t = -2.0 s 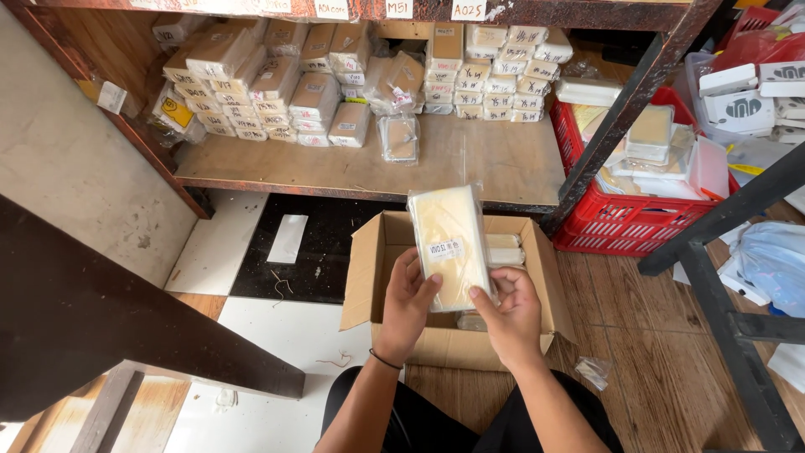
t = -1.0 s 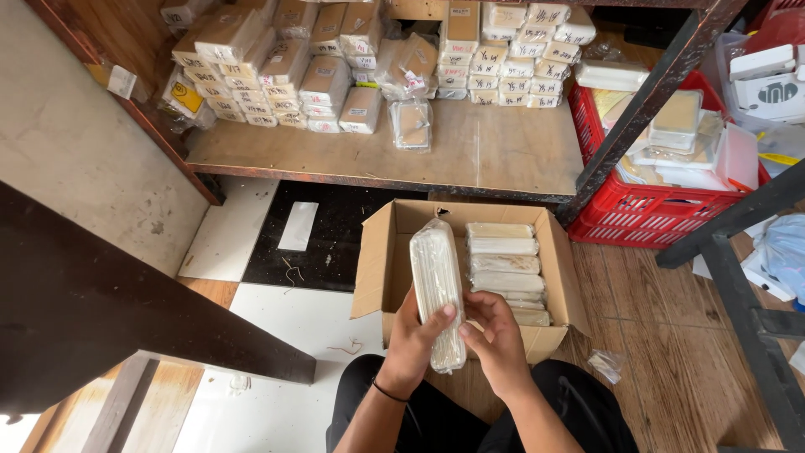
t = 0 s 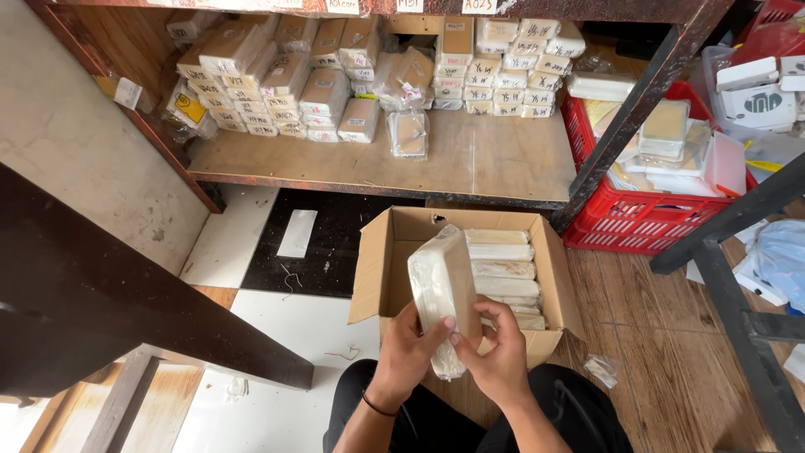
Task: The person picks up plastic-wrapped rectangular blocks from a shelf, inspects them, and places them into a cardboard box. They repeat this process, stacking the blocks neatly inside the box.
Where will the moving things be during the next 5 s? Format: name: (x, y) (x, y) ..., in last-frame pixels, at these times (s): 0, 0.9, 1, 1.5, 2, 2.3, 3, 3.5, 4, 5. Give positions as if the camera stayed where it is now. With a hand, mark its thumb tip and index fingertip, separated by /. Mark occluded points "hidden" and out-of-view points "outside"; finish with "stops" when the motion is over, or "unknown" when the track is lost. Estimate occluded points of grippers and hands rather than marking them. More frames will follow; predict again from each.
plastic-wrapped cream block: (444, 299) (434, 299) (435, 300) (464, 310) (459, 318) (453, 313) (454, 313) (470, 331) (469, 329) (450, 253)
left hand: (449, 324)/(447, 315) (427, 318)/(427, 291) (427, 318)/(427, 293) (409, 326)/(412, 286) (416, 324)/(417, 306) (405, 321)/(408, 295) (408, 323)/(411, 303) (427, 349)/(433, 323) (446, 347)/(440, 310) (417, 270)/(420, 244)
right hand: (454, 341)/(473, 308) (488, 331)/(488, 305) (488, 330)/(490, 303) (518, 322)/(525, 278) (520, 318)/(520, 279) (521, 323)/(517, 289) (515, 321)/(513, 289) (524, 313)/(523, 288) (521, 334)/(519, 287) (479, 265)/(470, 240)

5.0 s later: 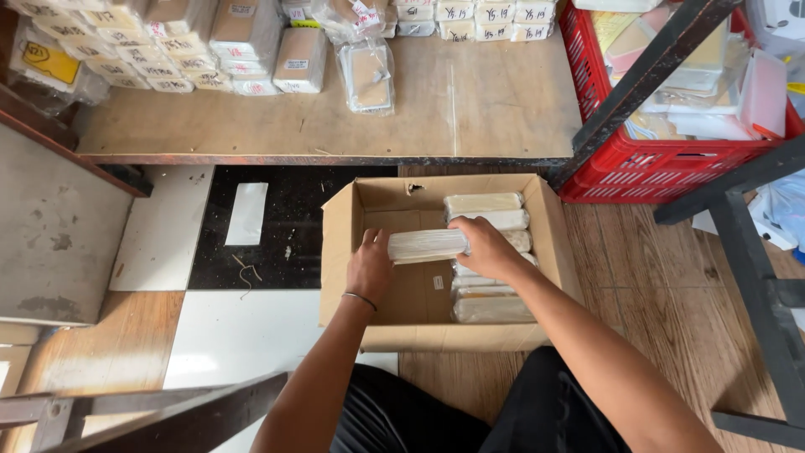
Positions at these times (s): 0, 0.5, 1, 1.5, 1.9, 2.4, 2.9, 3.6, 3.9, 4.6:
plastic-wrapped cream block: (426, 245) (413, 207) (413, 201) (410, 200) (409, 202) (402, 206) stops
left hand: (387, 268)/(388, 236) (375, 219)/(379, 197) (377, 209)/(379, 191) (383, 216)/(378, 199) (381, 211)/(382, 200) (388, 225)/(379, 198) (418, 294)/(406, 266) (425, 358)/(406, 329) (415, 364)/(394, 335) (351, 268)/(320, 244)
right hand: (464, 259)/(451, 229) (441, 216)/(432, 190) (440, 209)/(432, 184) (434, 205)/(437, 184) (434, 206)/(435, 190) (444, 234)/(444, 216) (469, 321)/(472, 304) (486, 391)/(491, 368) (483, 393)/(489, 367) (429, 277)/(437, 253)

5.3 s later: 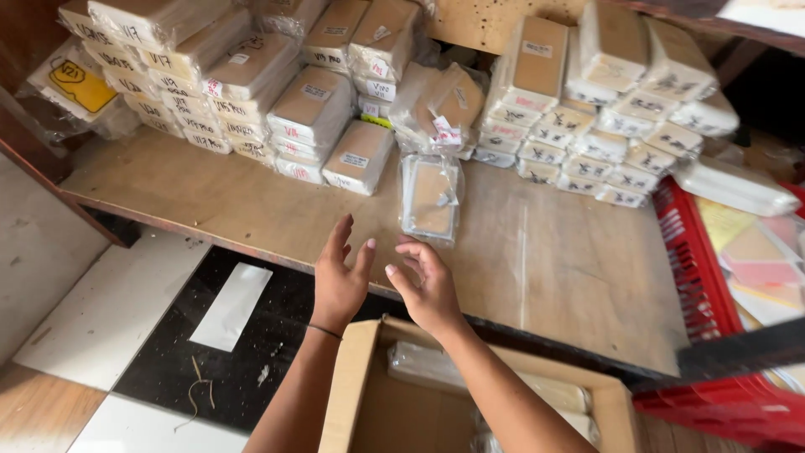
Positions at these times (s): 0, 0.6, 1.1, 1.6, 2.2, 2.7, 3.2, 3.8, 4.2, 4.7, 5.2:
wrapped tan block with white label: (358, 156) (358, 156) (356, 151) (360, 155) (361, 195) (368, 264) (424, 378) outside outside outside outside
left hand: (374, 242)/(348, 218) (354, 173)/(326, 157) (357, 175)/(323, 157) (360, 183)/(322, 162) (357, 232)/(338, 214) (366, 294)/(345, 300) outside outside outside outside unknown
right hand: (385, 268)/(396, 249) (355, 191)/(366, 178) (355, 187)/(358, 177) (356, 190)/(364, 177) (362, 229)/(372, 214) (394, 292)/(406, 283) outside outside outside outside outside

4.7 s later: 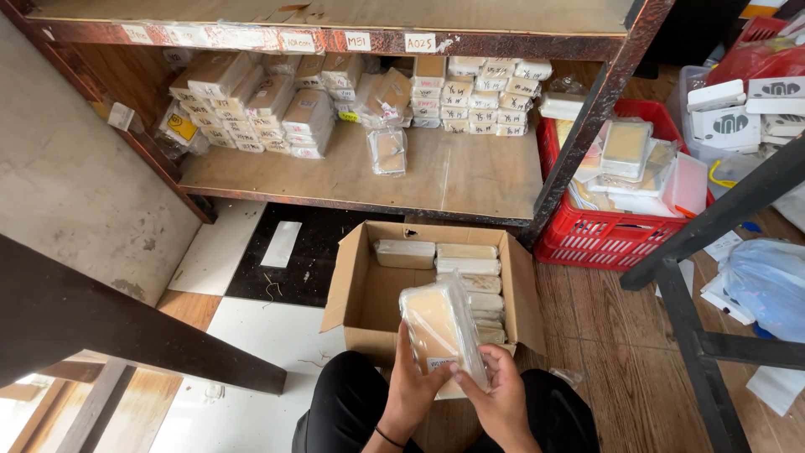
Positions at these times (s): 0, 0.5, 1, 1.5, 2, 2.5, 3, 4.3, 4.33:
wrapped tan block with white label: (443, 335) (436, 333) (457, 346) (453, 340) (444, 330) (450, 330) (452, 331) (446, 324) (444, 322)
left hand: (453, 370)/(410, 320) (442, 355)/(437, 315) (450, 369)/(463, 320) (403, 338)/(440, 320) (395, 325)/(417, 310) (403, 318)/(417, 315) (408, 328)/(418, 320) (403, 339)/(412, 302) (401, 337)/(411, 300)
right hand: (457, 377)/(476, 349) (469, 375)/(467, 349) (478, 321)/(478, 300) (490, 315)/(482, 295) (490, 324)/(488, 301) (496, 325)/(493, 311) (500, 327)/(494, 313) (477, 349)/(481, 306) (475, 347)/(479, 304)

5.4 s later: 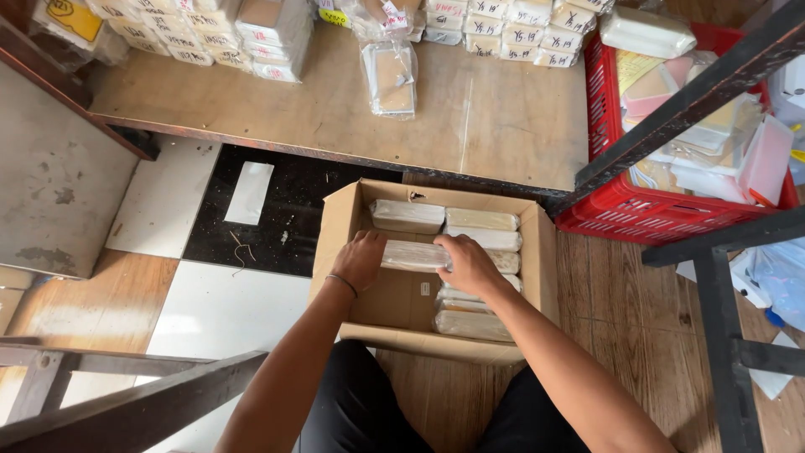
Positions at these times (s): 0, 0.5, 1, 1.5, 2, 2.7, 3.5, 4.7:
wrapped tan block with white label: (414, 257) (414, 235) stops
tan and white block in loose plastic bag: (390, 79) (390, 79) (390, 79) (390, 79) (390, 79) (390, 79) (390, 79) (383, 51)
left hand: (370, 260)/(379, 244) (381, 230)/(386, 223) (385, 224)/(387, 223) (387, 225)/(389, 220) (390, 236)/(394, 221) (436, 301)/(424, 275) (407, 257)/(393, 237) (378, 63)/(360, 59)
right hand: (442, 271)/(437, 242) (438, 249)/(434, 224) (437, 240)/(436, 217) (439, 241)/(438, 220) (442, 251)/(444, 230) (495, 322)/(504, 303) (470, 274)/(477, 255) (393, 77)/(403, 67)

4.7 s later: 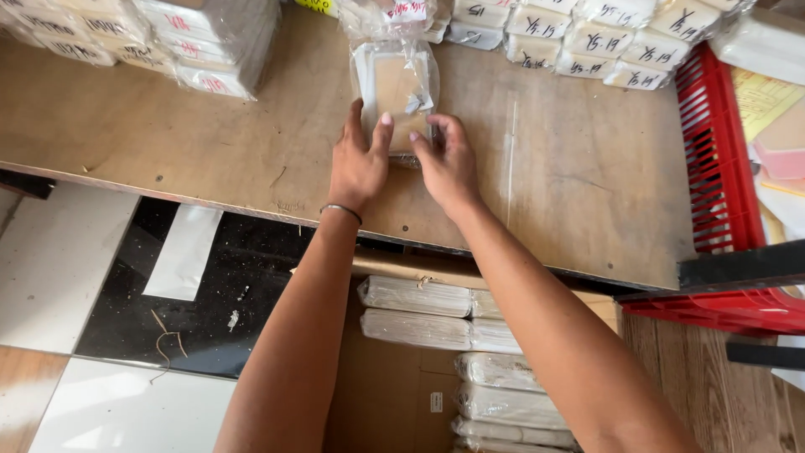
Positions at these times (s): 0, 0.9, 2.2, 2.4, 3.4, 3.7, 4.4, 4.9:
tan and white block in loose plastic bag: (396, 96) (395, 99) (455, 290) (492, 361) outside outside outside outside
left hand: (389, 118)/(359, 105) (401, 115)/(370, 97) (451, 358)/(419, 306) outside/(453, 415) outside outside outside outside
right hand: (410, 137)/(426, 120) (410, 126)/(414, 106) (463, 362)/(477, 332) outside/(532, 438) outside outside outside outside

